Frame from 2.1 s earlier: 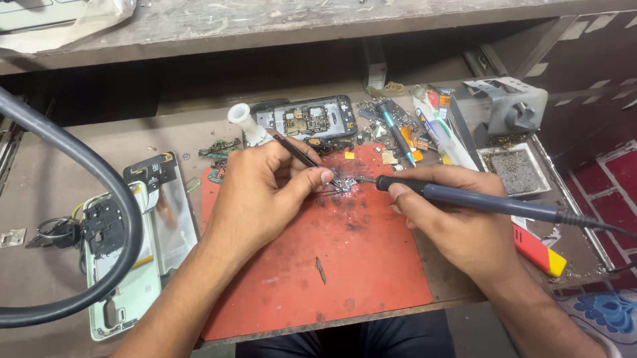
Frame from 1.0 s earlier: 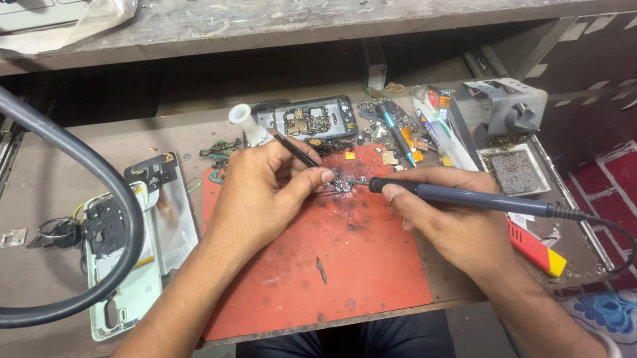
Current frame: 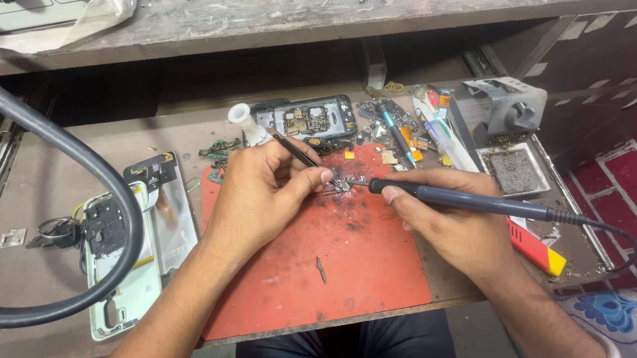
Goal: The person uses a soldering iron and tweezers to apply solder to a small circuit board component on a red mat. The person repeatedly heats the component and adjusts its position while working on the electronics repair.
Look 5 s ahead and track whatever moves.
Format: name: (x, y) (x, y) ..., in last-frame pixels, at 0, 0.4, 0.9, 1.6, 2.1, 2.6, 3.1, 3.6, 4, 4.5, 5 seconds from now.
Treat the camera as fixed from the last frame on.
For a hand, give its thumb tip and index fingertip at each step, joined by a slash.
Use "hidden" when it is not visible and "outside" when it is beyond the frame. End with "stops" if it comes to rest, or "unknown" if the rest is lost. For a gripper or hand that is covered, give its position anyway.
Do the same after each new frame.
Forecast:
blue-gray soldering iron: (461, 199) (459, 204) (458, 202) (460, 201) (461, 200) (461, 201) (460, 201) (461, 205) (457, 209) (457, 208) (481, 190)
right hand: (390, 195)/(388, 180) (391, 199)/(387, 183) (390, 198)/(386, 182) (392, 198)/(391, 183) (393, 197)/(391, 183) (393, 199)/(389, 183) (392, 199)/(388, 184) (390, 199)/(389, 184) (389, 204)/(385, 186) (390, 204)/(387, 186) (415, 177)/(408, 161)

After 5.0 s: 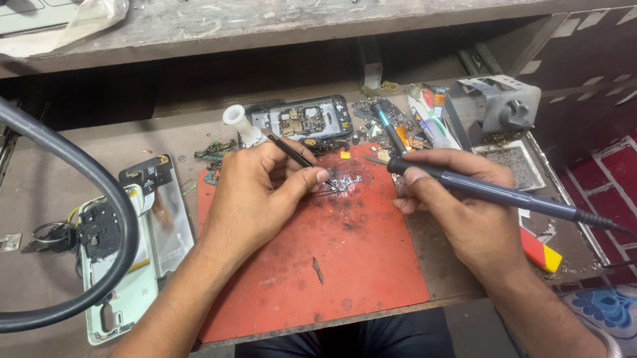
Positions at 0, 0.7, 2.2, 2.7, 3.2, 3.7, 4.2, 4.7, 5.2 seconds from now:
right hand: (412, 177)/(404, 160) (404, 185)/(400, 178) (402, 183)/(398, 178) (402, 184)/(398, 177) (398, 186)/(397, 176) (399, 192)/(396, 178) (399, 191)/(395, 175) (402, 186)/(398, 176) (399, 186)/(397, 174)

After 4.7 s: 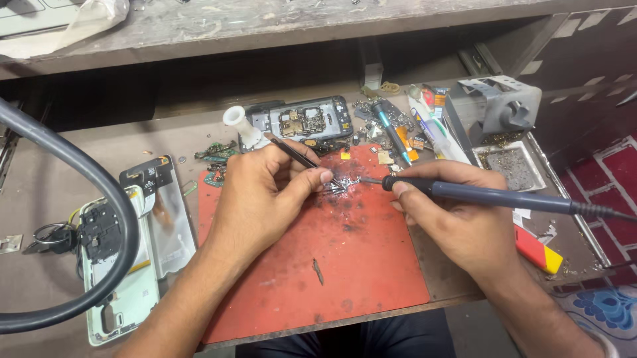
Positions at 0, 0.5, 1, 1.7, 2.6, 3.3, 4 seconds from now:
blue-gray soldering iron: (474, 194) (473, 194) (464, 197) (482, 190) (625, 170) (576, 184) (570, 187)
black tweezers: (298, 156) (296, 156) (298, 157) (300, 159) (476, 91) (473, 117) (468, 119)
left hand: (323, 171)/(318, 168) (323, 171)/(316, 169) (323, 172)/(316, 169) (322, 172)/(317, 168) (490, 121)/(472, 107) (478, 137)/(465, 108) (473, 140)/(471, 92)
right hand: (402, 186)/(399, 176) (399, 186)/(397, 174) (392, 193)/(392, 182) (407, 179)/(400, 172) (545, 144)/(543, 138) (511, 151)/(517, 137) (509, 156)/(517, 140)

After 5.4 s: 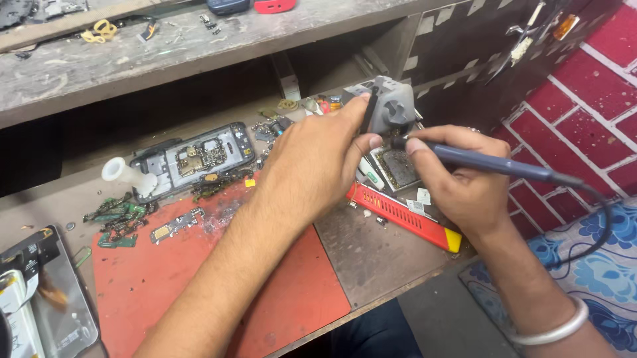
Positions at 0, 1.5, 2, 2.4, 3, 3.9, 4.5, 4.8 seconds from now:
blue-gray soldering iron: (470, 159) (477, 161) (517, 139) (405, 170) (396, 187) (396, 193) stops
black tweezers: (366, 117) (365, 118) (271, 70) (169, 179) (221, 203) (226, 210) stops
left hand: (377, 140)/(365, 95) (374, 140)/(364, 92) (299, 118)/(273, 108) (208, 188)/(198, 176) (247, 206)/(240, 208) (248, 210)/(243, 219) stops
right hand: (411, 143)/(410, 133) (419, 141)/(416, 138) (492, 124)/(457, 121) (349, 174)/(334, 165) (332, 201)/(328, 191) stops

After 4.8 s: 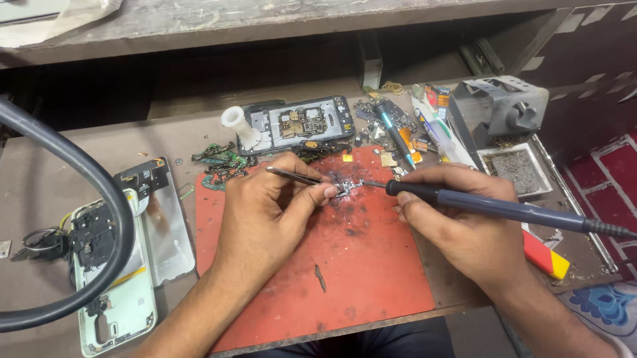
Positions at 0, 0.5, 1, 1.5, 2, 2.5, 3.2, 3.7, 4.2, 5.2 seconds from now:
blue-gray soldering iron: (482, 205) (483, 205) (482, 205) (481, 204) (478, 204) (477, 207) (466, 205) stops
right hand: (408, 200)/(404, 181) (407, 200)/(403, 186) (406, 200)/(402, 184) (405, 196)/(400, 182) (403, 198)/(400, 185) (402, 198)/(399, 182) (393, 200)/(392, 184) (394, 201)/(390, 183) (395, 202)/(393, 186) (394, 203)/(392, 188)

